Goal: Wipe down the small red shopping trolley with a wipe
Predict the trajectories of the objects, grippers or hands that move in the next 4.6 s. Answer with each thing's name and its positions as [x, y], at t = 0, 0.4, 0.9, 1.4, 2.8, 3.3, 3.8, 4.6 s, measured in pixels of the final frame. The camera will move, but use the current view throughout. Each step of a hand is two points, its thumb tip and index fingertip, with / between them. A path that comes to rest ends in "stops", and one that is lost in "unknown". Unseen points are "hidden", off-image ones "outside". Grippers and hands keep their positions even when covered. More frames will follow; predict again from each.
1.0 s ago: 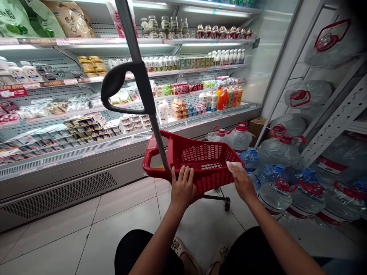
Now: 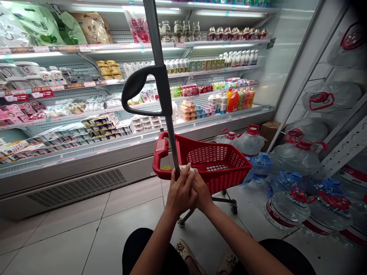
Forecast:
small red shopping trolley: [206, 164] [205, 165] [205, 165] [202, 165] [195, 165] [199, 164] [201, 167] [209, 161]
white wipe: [187, 169] [216, 171] [200, 173] [246, 174] [234, 185] [241, 187] [235, 187] [198, 161]
left hand: [192, 188]/[196, 172] [186, 184]/[190, 169] [182, 185]/[190, 168] [193, 188]/[197, 171] [204, 190]/[209, 174] [204, 191]/[211, 174] [190, 187]/[195, 171] [182, 173]/[185, 157]
right hand: [189, 184]/[183, 170] [219, 178]/[212, 168] [206, 183]/[198, 170] [244, 185]/[240, 171] [238, 200]/[229, 186] [250, 203]/[244, 188] [245, 196]/[235, 185] [200, 172]/[194, 160]

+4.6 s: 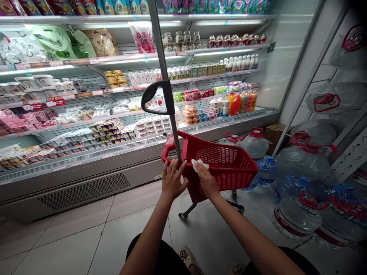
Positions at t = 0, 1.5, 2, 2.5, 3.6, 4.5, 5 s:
small red shopping trolley: [211, 165] [208, 164] [196, 167] [192, 162] stops
white wipe: [200, 165] [200, 173] [217, 173] [196, 163] [204, 156] [188, 168] [210, 161]
left hand: [185, 177]/[187, 161] [195, 184]/[196, 167] [178, 174]/[183, 162] [182, 181]/[187, 163] [188, 184]/[191, 166] [183, 182]/[181, 166] [198, 179]/[196, 163]
right hand: [202, 176]/[196, 164] [202, 183]/[194, 171] [223, 186]/[214, 169] [198, 176]/[190, 164] [201, 164]/[196, 156] [190, 184]/[179, 172] [206, 179]/[207, 164]

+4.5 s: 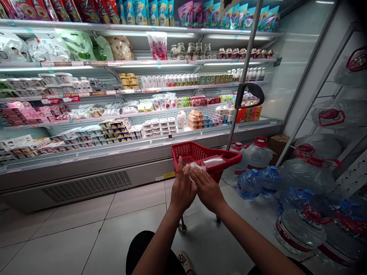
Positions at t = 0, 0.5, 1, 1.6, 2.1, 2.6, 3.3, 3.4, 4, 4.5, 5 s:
small red shopping trolley: [200, 160] [199, 160] [197, 160] [197, 161] [196, 162] [191, 162] [191, 165] [192, 167] [194, 173] [201, 178] [204, 174]
white wipe: [196, 168] [217, 163] [235, 157] [223, 157] [223, 156] [207, 160] [220, 176] [222, 176] [217, 177] [262, 167] [224, 175]
left hand: [191, 181]/[191, 165] [205, 179]/[204, 164] [201, 183]/[204, 164] [206, 186]/[206, 165] [193, 179]/[195, 166] [204, 177]/[198, 162] [208, 183]/[208, 167] [209, 183]/[208, 168] [207, 191]/[206, 175] stops
right hand: [197, 184]/[188, 171] [212, 180]/[215, 166] [229, 168]/[236, 156] [224, 161]/[218, 153] [225, 161]/[217, 153] [206, 166]/[199, 164] [219, 187]/[210, 174] [223, 186]/[213, 174] [213, 187]/[206, 173] [260, 180]/[253, 165] [221, 184]/[214, 172]

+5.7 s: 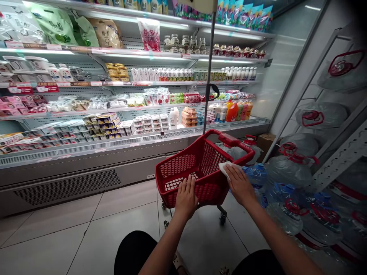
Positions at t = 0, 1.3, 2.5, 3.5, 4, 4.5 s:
white wipe: [227, 168] [205, 184] [214, 170] [206, 184] [214, 195] [197, 200]
left hand: [193, 195]/[195, 178] [196, 203]/[199, 183] [179, 202]/[185, 186] [182, 206]/[185, 193] [184, 200]/[188, 190] [184, 205]/[188, 188]
right hand: [229, 179]/[224, 167] [217, 187]/[205, 178] [224, 180]/[212, 171] [210, 194]/[198, 186] [225, 207]/[209, 197] [206, 214]/[193, 202]

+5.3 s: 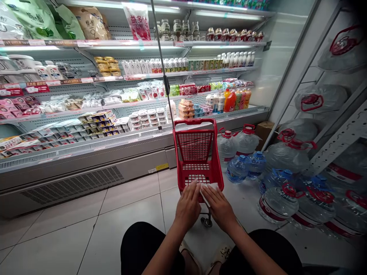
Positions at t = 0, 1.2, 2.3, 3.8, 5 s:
small red shopping trolley: [197, 157] [197, 162] [208, 162] [199, 163] [200, 164]
white wipe: [210, 188] [189, 189] [203, 175] [176, 162] [195, 172]
left hand: [194, 203]/[202, 185] [183, 193]/[193, 187] [201, 181]/[207, 175] [176, 171]/[182, 161] [188, 177]/[196, 169]
right hand: [211, 202]/[202, 189] [219, 200]/[212, 187] [221, 207]/[222, 190] [225, 195]/[226, 179] [226, 197]/[226, 182]

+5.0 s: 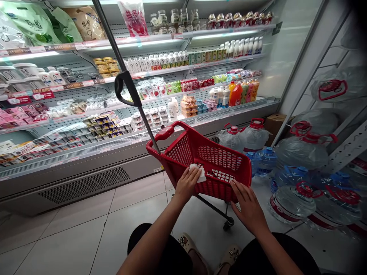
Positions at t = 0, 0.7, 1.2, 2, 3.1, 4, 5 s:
white wipe: [198, 173] [192, 169] [199, 173] [191, 168] [215, 178] [203, 182] [200, 188]
left hand: [191, 179]/[199, 169] [188, 174]/[194, 165] [196, 180]/[203, 171] [189, 176]/[195, 166] [209, 186]/[219, 175] [204, 192]/[208, 180] [200, 198]/[204, 185]
right hand: [233, 200]/[232, 183] [208, 187]/[205, 171] [209, 188]/[206, 173] [221, 187]/[216, 172] [224, 197]/[224, 180] [225, 203]/[221, 186] [219, 207]/[212, 189]

